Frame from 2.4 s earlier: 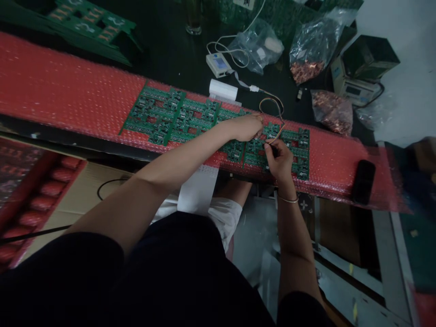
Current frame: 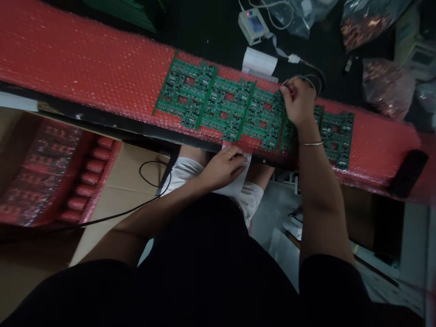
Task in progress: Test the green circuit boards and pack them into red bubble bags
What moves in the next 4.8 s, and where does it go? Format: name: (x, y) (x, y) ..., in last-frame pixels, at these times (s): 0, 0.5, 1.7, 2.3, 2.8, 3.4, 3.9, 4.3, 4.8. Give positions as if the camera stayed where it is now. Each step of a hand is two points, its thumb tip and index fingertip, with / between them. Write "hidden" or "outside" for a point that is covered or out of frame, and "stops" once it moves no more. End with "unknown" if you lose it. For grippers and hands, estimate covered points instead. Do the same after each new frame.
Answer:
multicolored test cable with probe connector: (302, 78) (303, 79) (318, 83) (316, 104) (318, 110) (311, 116) (309, 121) (310, 121) (314, 114)
left hand: (244, 164)/(246, 163) (239, 163)/(243, 164) (266, 100)/(268, 103) (268, 101)/(270, 100) (259, 114)/(261, 119) (259, 134)/(263, 137) (266, 138)/(265, 142) (268, 141)/(270, 139) (266, 146)/(270, 143)
right hand: (279, 85)/(281, 90) (279, 85)/(280, 93) (297, 89)/(291, 95) (280, 109)/(276, 110) (278, 119)/(275, 123) (272, 125)/(270, 128) (273, 124)/(270, 126) (272, 123)/(270, 127) (274, 118)/(274, 122)

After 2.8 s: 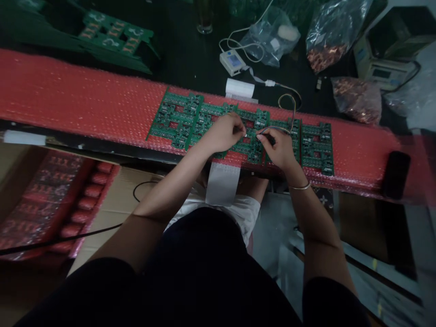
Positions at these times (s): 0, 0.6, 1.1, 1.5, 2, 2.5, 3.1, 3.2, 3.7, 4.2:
multicolored test cable with probe connector: (292, 125) (287, 131) (286, 135) (288, 134) (288, 129) (257, 107) (253, 105) stops
left hand: (242, 132)/(244, 136) (245, 150)/(249, 152) (252, 153)/(252, 156) (254, 155)/(256, 153) (253, 160)/(257, 156) (225, 158)/(227, 150) (213, 174)/(215, 168) (213, 174)/(215, 168) stops
right hand: (258, 135)/(258, 139) (254, 141)/(254, 143) (255, 140)/(254, 141) (255, 139)/(255, 142) (255, 135)/(256, 138) (245, 134)/(243, 133) stops

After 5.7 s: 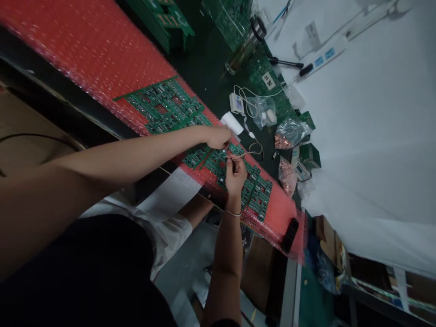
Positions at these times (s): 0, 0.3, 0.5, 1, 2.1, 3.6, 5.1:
multicolored test cable with probe connector: (247, 153) (247, 155) (247, 155) (253, 167) (239, 147) (236, 148) (242, 144)
right hand: (229, 159)/(229, 157) (230, 160)/(229, 158) (231, 161)/(230, 160) (235, 160)/(234, 160) (216, 132)/(215, 133) (216, 131)/(214, 131) (220, 132)/(219, 135)

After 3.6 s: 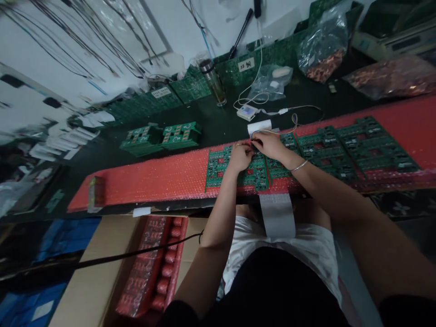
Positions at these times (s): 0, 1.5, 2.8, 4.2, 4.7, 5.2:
multicolored test cable with probe connector: (279, 134) (277, 129) (277, 131) (284, 150) (284, 155) (283, 154)
left hand: (251, 152)/(254, 155) (259, 182)/(253, 171) (275, 205)/(274, 201) (252, 198)/(255, 199) (246, 192)/(248, 192) (257, 182)/(259, 184)
right hand: (253, 142)/(251, 144) (254, 142)/(256, 144) (249, 139)/(255, 141) (255, 162)/(258, 165) (255, 170)/(257, 171) (255, 170)/(258, 171)

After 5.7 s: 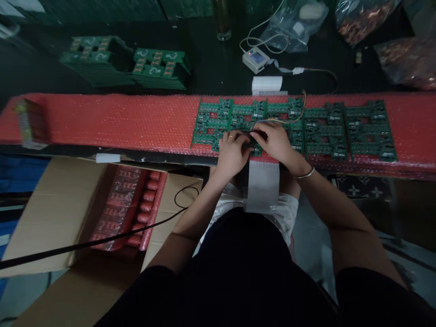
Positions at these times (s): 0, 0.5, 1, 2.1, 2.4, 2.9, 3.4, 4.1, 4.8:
multicolored test cable with probe connector: (286, 122) (285, 112) (254, 99) (256, 95) (256, 95) (274, 77) (275, 80) (276, 83) (253, 80)
left hand: (249, 148)/(250, 145) (253, 157)/(256, 151) (256, 158)/(257, 149) (265, 169)/(266, 170) (265, 169)/(267, 169) (246, 143)/(249, 144) (235, 118)/(237, 119) (238, 126)/(240, 116) (224, 139)/(214, 124)
right hand: (250, 133)/(251, 135) (249, 126)/(248, 128) (241, 127)/(237, 129) (241, 128)/(239, 128) (241, 128)/(239, 128) (258, 112)/(256, 110) (258, 117)/(256, 115) (259, 115)/(256, 114) (227, 95)/(227, 97)

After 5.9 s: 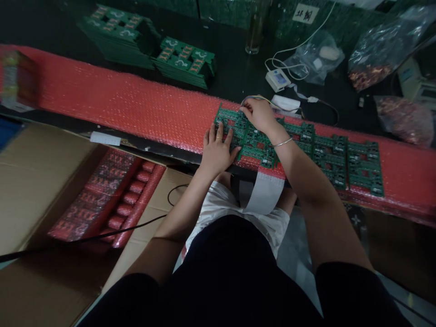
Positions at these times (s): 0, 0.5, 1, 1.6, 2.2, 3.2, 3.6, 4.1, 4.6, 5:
multicolored test cable with probe connector: (266, 99) (263, 98) (266, 103) (266, 105) (264, 106) (265, 131) (266, 131) (265, 131) stops
left hand: (239, 147)/(233, 130) (278, 188)/(278, 186) (276, 186)/(276, 185) (258, 159)/(261, 161) (236, 120)/(239, 123) (234, 129)/(239, 127) (235, 131)/(239, 126) (233, 130)/(239, 124) (277, 189)/(277, 185) (279, 185)/(278, 184)
right hand: (238, 109)/(240, 110) (240, 107)/(242, 109) (242, 107)/(244, 110) (240, 107)/(242, 109) (241, 108)/(240, 110) (233, 138)/(232, 138) (232, 138)/(231, 138) (233, 138)/(232, 139) (230, 135)/(232, 135) (230, 135)/(231, 135)

